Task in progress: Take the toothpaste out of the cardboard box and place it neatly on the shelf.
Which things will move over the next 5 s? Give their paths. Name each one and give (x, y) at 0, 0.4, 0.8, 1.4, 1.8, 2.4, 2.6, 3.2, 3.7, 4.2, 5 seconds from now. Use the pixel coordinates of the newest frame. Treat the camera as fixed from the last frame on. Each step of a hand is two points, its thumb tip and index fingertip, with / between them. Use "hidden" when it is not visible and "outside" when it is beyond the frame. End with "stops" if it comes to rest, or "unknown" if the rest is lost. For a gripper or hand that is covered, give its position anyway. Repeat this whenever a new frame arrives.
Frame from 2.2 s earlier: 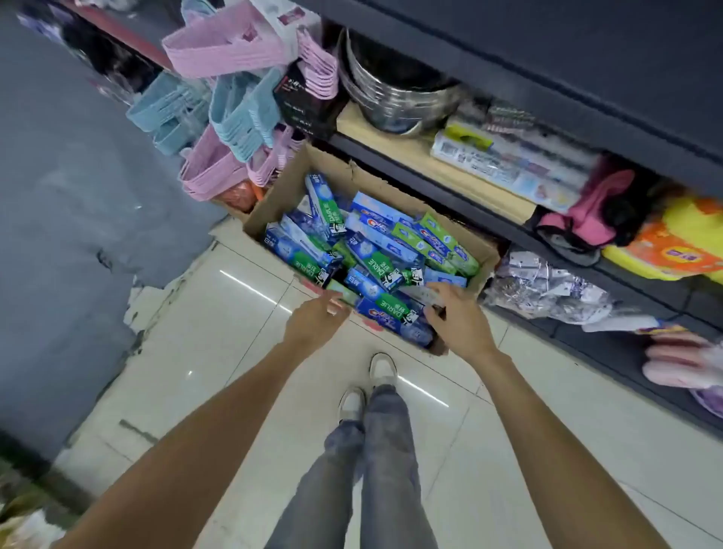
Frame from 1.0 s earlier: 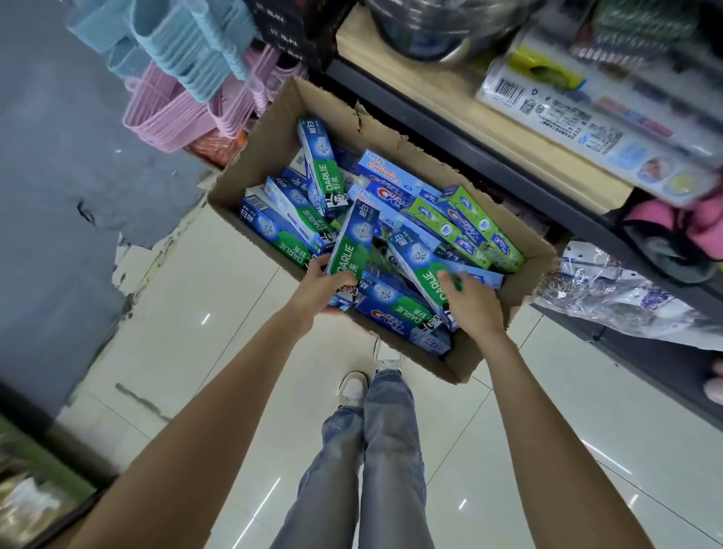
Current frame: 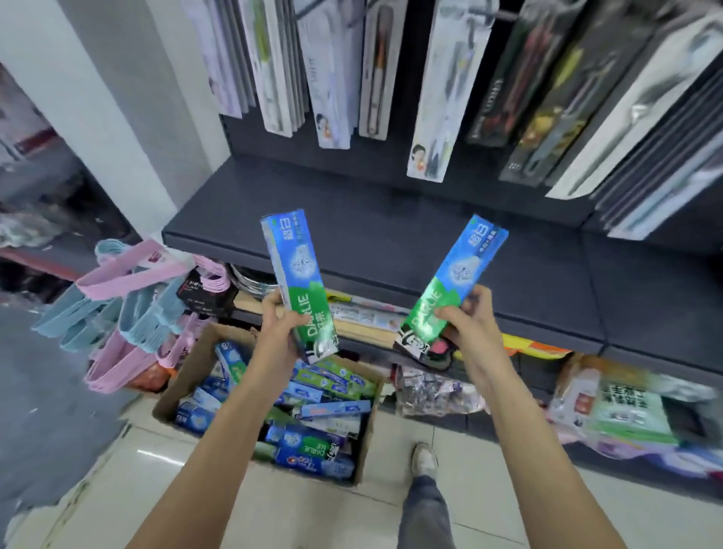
blue-green Darlie toothpaste box: (452, 289) (505, 209) (497, 236) (524, 245) (536, 232) (554, 224) stops
blue-green Darlie toothpaste box: (299, 285) (364, 260) (382, 269) (432, 282) (456, 281) (514, 295) (527, 252) (544, 237) stops
blue-green Darlie toothpaste box: (303, 439) (303, 439) (303, 439) (303, 439) (303, 439) (303, 439) (303, 439) (303, 439) (303, 439) (291, 438) (319, 383)
left hand: (308, 323)/(297, 298) (398, 281)/(379, 261) (408, 271)/(392, 269) (448, 292)/(434, 284) (477, 293)/(457, 285) (521, 300)/(516, 275) (495, 268)/(483, 246) (483, 324)/(470, 312) (303, 490)/(276, 479) (282, 467)/(271, 452) (299, 452)/(299, 438)
right hand: (434, 312)/(453, 289) (496, 216)/(502, 196) (511, 220)/(519, 211) (563, 274)/(553, 245) (535, 249)/(519, 238) (541, 304)/(530, 274) (561, 271)/(545, 251) (530, 327)/(513, 320) (373, 418)/(361, 415) (306, 456)/(295, 419) (323, 398)/(316, 366)

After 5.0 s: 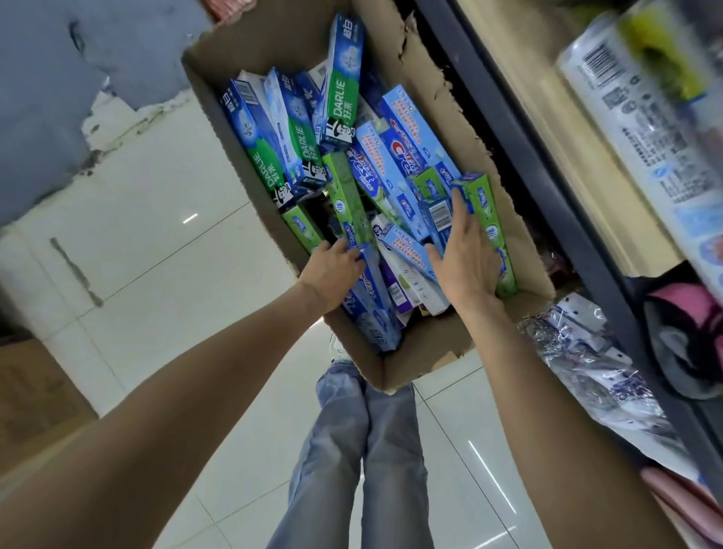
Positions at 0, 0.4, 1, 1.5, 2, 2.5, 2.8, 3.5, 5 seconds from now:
blue-green Darlie toothpaste box: (443, 221) (423, 213) (427, 226) (604, 431) hidden hidden hidden hidden hidden
blue-green Darlie toothpaste box: (294, 127) (295, 127) (299, 115) (230, 306) hidden hidden hidden hidden hidden
left hand: (346, 280)/(359, 262) (325, 190)/(294, 136) (313, 157)/(269, 127) (166, 445)/(245, 356) unknown
right hand: (428, 245)/(459, 189) (443, 192)/(482, 170) (458, 228)/(471, 218) outside unknown

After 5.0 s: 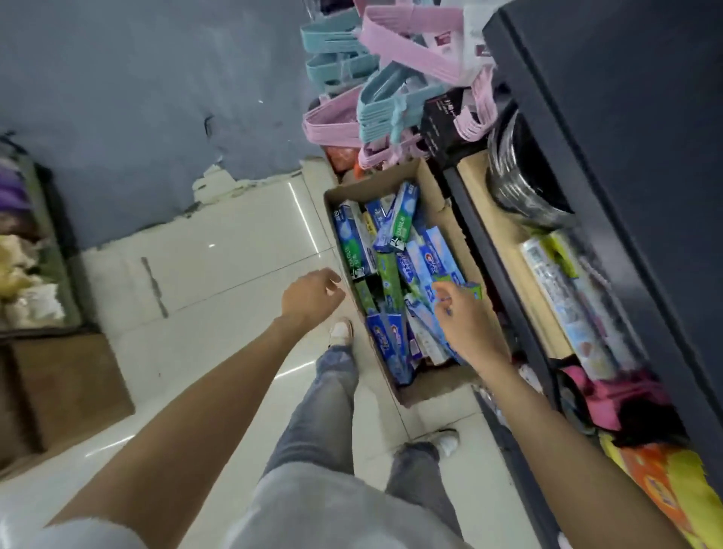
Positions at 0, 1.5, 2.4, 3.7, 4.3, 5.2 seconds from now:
blue-green Darlie toothpaste box: (400, 215) (449, 258) outside outside outside outside
blue-green Darlie toothpaste box: (350, 241) (387, 210) (703, 489) outside outside outside
left hand: (340, 288)/(339, 279) (374, 222)/(372, 200) (691, 480)/(689, 456) outside outside (613, 451)/(608, 420)
right hand: (437, 302)/(432, 287) (429, 264)/(460, 262) outside outside outside (678, 543)/(661, 499)

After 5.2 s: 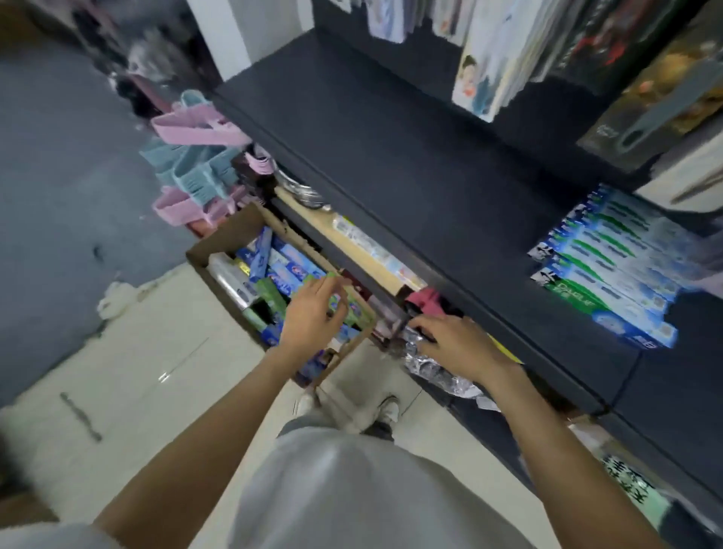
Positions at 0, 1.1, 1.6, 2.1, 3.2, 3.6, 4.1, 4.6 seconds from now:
blue Crest toothpaste box: hidden (281, 347) (269, 290) (236, 223) (279, 34) outside stops
blue Crest toothpaste box: hidden (290, 339) (294, 287) (243, 235) (202, 97) (221, 79) (310, 51) (329, 51)
left hand: (344, 297)/(347, 285) (238, 326)/(235, 313) (263, 297)/(264, 286) (243, 248)/(259, 236) (190, 82)/(200, 90) (212, 67)/(223, 76) (241, 97)/(249, 85) (189, 158)/(201, 152)
right hand: (417, 339)/(408, 322) (278, 353)/(282, 322) (275, 297)/(290, 266) (258, 221)/(280, 205) (311, 56)/(306, 34) (212, 84)/(220, 62) (323, 64)/(319, 42) (242, 178)/(235, 174)

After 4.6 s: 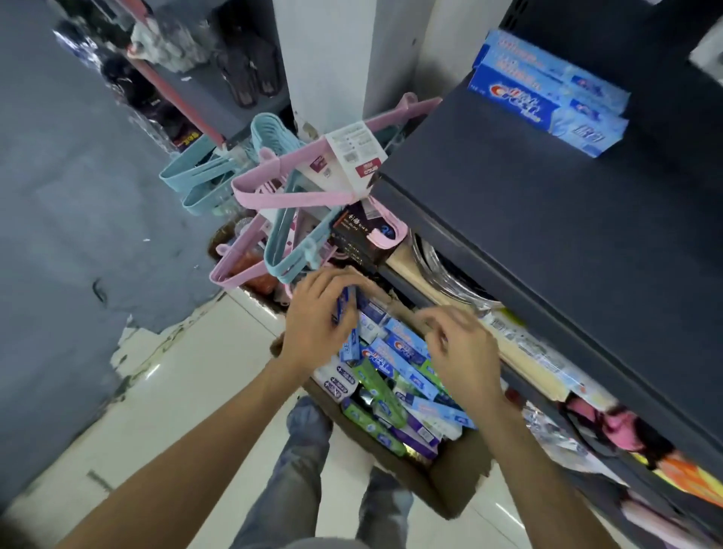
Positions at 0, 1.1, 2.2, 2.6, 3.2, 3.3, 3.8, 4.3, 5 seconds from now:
blue Crest toothpaste box: (407, 337) (391, 337) (404, 340) (431, 269) (536, 107) stops
blue Crest toothpaste box: (349, 325) (350, 331) (367, 284) (354, 240) (323, 175) (337, 177) (469, 157) (483, 161) (488, 154)
left hand: (351, 295)/(360, 276) (356, 347)/(349, 340) (394, 355)/(364, 294) (383, 272)/(358, 241) (340, 199)/(330, 183) (361, 198)/(351, 182) (423, 139)/(373, 105) (473, 54)/(464, 63) (438, 142)/(433, 124)
right hand: (433, 323)/(418, 314) (396, 348)/(400, 331) (414, 298)/(415, 272) (429, 317)/(453, 269) (440, 171)/(440, 142) (387, 218)/(387, 187) (514, 189)/(526, 156) (593, 135)/(607, 136) (537, 201)/(560, 167)

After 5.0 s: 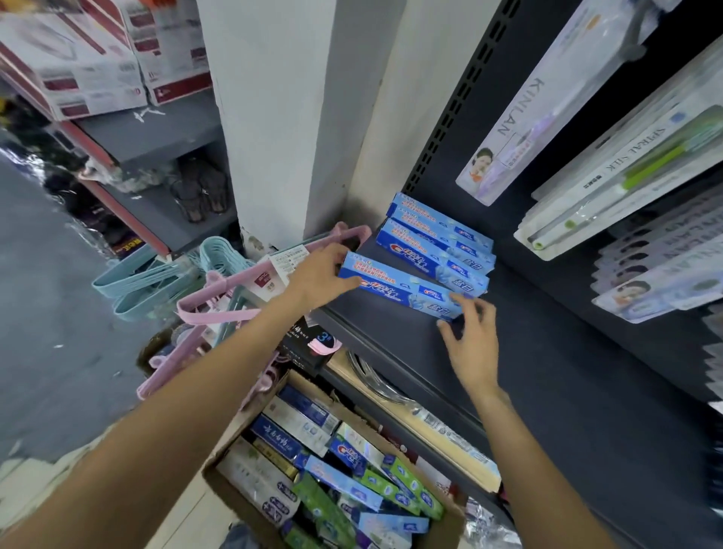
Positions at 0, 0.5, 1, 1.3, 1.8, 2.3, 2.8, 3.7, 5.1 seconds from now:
blue Crest toothpaste box: (401, 285) (415, 266) (415, 266) (415, 266) (415, 266) (415, 266) (415, 266) (415, 266) hidden
blue Crest toothpaste box: (393, 523) (393, 523) (382, 520) (379, 522) (411, 484) (378, 497) (388, 297) (413, 273) hidden
blue Crest toothpaste box: (343, 483) (343, 483) (343, 483) (350, 487) (321, 475) (261, 431) (227, 346) (431, 296) (430, 288)
left hand: (362, 278)/(358, 262) (347, 343)/(351, 324) (308, 529)/(303, 492) (322, 487)/(332, 453) (312, 497)/(290, 486) (220, 447)/(238, 468) (215, 395)/(206, 375) (327, 316)/(323, 288) (274, 541)/(280, 518)
right hand: (441, 321)/(453, 296) (398, 405)/(390, 390) (393, 525)/(395, 486) (390, 537)/(393, 508) (409, 495)/(410, 487) (370, 513)/(361, 499) (402, 325)/(408, 294) (430, 318)/(443, 290) outside/(372, 528)

